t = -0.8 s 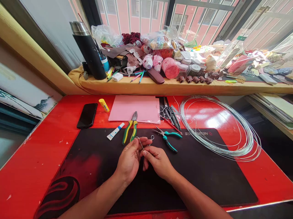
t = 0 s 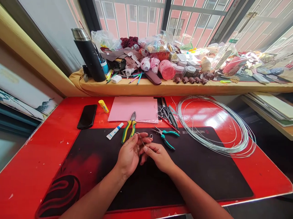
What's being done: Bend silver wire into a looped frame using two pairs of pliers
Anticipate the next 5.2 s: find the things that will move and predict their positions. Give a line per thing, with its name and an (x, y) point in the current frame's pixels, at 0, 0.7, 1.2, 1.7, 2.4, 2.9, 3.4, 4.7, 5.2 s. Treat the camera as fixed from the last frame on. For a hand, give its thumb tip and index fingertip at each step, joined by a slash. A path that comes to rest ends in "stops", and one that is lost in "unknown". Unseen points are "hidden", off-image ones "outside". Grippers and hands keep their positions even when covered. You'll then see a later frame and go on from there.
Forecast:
teal-handled needle-nose pliers: (163, 134) (163, 134) (163, 134) (163, 134) (163, 136) (166, 131) (163, 140) (154, 144) (154, 144)
silver wire piece with round loop: (150, 139) (150, 139) (150, 140) (147, 146) (150, 137) stops
hairpin-bent silver wire piece: (141, 141) (142, 140) (141, 138) (117, 129) (134, 134) (150, 145) (145, 133) (138, 129) (140, 132)
left hand: (137, 134)/(146, 134) (138, 135)/(148, 134) (140, 138)/(147, 139) (129, 128)/(132, 134) (140, 137)/(144, 137) (147, 147)/(147, 145) (147, 136)/(146, 140) (137, 133)/(138, 140) (138, 136)/(138, 142)
right hand: (144, 147)/(141, 154) (147, 147)/(145, 155) (144, 151)/(142, 159) (148, 145)/(144, 147) (164, 143)/(162, 132) (173, 133)/(166, 130) (166, 143)/(160, 135) (152, 151)/(149, 137) (152, 151)/(149, 137)

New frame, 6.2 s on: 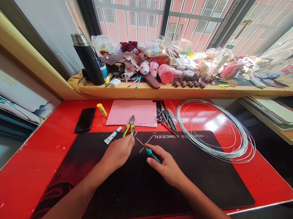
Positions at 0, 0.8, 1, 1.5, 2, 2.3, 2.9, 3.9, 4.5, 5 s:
teal-handled needle-nose pliers: (149, 151) (148, 151) (149, 151) (149, 151) (149, 151) (150, 151) (146, 157) (149, 153) (147, 152) (147, 154)
left hand: (133, 140)/(134, 147) (138, 141)/(135, 150) (136, 139)/(134, 149) (135, 142)/(134, 149) (138, 142)/(137, 151) (139, 139)/(138, 147) (141, 139)/(142, 145) (130, 132)/(135, 141) (133, 138)/(137, 145) (133, 139)/(135, 144)

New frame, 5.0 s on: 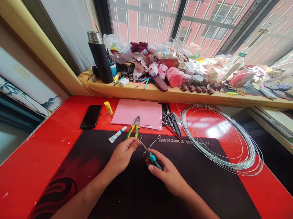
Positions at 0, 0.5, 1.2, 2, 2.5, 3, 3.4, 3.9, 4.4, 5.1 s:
hairpin-bent silver wire piece: (139, 140) (140, 142) (140, 142) (140, 142) (137, 139) (138, 140) (139, 151) (138, 146) stops
left hand: (140, 140)/(140, 146) (140, 142)/(142, 149) (140, 144)/(138, 152) (138, 146)/(138, 153) (137, 139)/(139, 147) (140, 142)/(142, 146) (144, 145)/(145, 152) (140, 146)/(136, 155) (139, 148)/(136, 156) (140, 144)/(136, 155)

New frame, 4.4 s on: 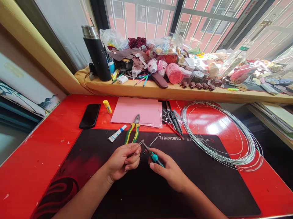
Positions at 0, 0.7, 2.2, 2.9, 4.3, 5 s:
right hand: (150, 164)/(146, 151) (150, 162)/(146, 153) (151, 168)/(145, 159) (152, 164)/(148, 153) (153, 166)/(149, 158) (153, 167)/(148, 158)

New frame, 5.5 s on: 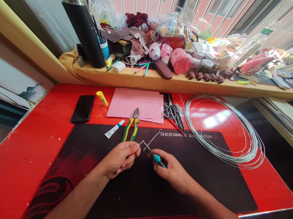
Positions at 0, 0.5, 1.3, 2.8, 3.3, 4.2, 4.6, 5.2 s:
teal-handled needle-nose pliers: (157, 158) (158, 159) (158, 164) (154, 158) (155, 156) (159, 153) (157, 155) (160, 156)
hairpin-bent silver wire piece: (140, 144) (141, 144) (143, 150) (132, 151) (133, 151) (152, 153) (150, 150) (143, 139)
left hand: (141, 143)/(138, 156) (142, 147)/(143, 152) (145, 154)/(144, 160) unknown
right hand: (154, 168)/(148, 158) (154, 169)/(149, 156) (153, 173)/(149, 157) (148, 164)/(145, 154) (150, 165)/(147, 155) (156, 160)/(154, 154) (153, 163)/(152, 154) (155, 161)/(151, 149)

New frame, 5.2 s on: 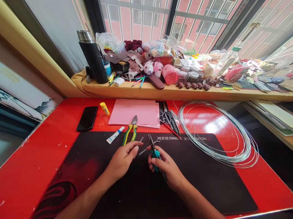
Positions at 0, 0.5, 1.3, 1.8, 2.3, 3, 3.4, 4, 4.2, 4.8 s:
teal-handled needle-nose pliers: (155, 155) (152, 155) (151, 156) (151, 156) (151, 155) (150, 156) (153, 152) (149, 153) stops
hairpin-bent silver wire piece: (140, 141) (139, 141) (139, 145) (139, 144) (139, 144) (138, 144) (136, 140) (127, 142) (130, 141) (129, 144)
left hand: (140, 146)/(144, 144) (135, 145)/(140, 141) (135, 148)/(140, 145) (136, 147)/(141, 144) (136, 147)/(140, 144) (137, 146)/(142, 145) (133, 148)/(136, 142) (149, 142)/(153, 145) (157, 150)/(154, 143) (155, 146)/(152, 148)
right hand: (151, 159)/(148, 149) (147, 161)/(144, 151) (145, 162)/(143, 152) (146, 161)/(143, 153) (145, 161)/(143, 153) (145, 161)/(143, 154) (148, 158)/(147, 150) (144, 162)/(142, 155) (145, 165)/(143, 155) (146, 165)/(142, 156)

